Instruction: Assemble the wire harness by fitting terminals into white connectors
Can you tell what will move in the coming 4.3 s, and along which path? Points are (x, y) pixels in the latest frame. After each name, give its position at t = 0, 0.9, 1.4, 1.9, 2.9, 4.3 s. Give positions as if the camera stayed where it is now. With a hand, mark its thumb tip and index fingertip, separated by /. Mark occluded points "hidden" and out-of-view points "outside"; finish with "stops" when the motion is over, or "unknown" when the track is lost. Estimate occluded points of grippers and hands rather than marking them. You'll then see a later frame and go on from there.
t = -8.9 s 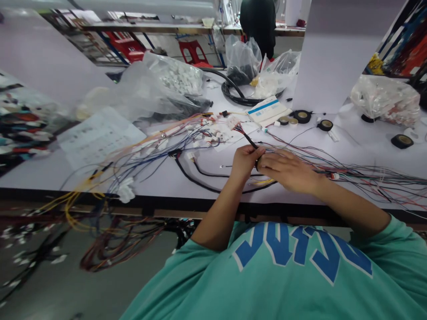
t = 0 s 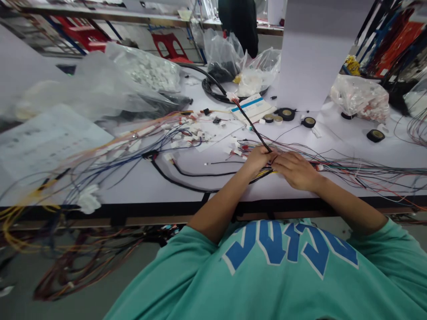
multicolored wire harness with white connectors: (272, 155) (275, 163) (277, 174) (276, 175) (275, 171) (279, 170)
black tape roll: (275, 166) (280, 166) (282, 182) (282, 183) (280, 184) hidden
left hand: (279, 154)/(277, 158) (278, 161)/(277, 160) (272, 180)/(275, 178) unknown
right hand: (281, 172)/(269, 168) (283, 174)/(279, 174) (286, 165)/(281, 167) (280, 172)/(279, 177) (281, 174)/(281, 179) (279, 163)/(275, 168)

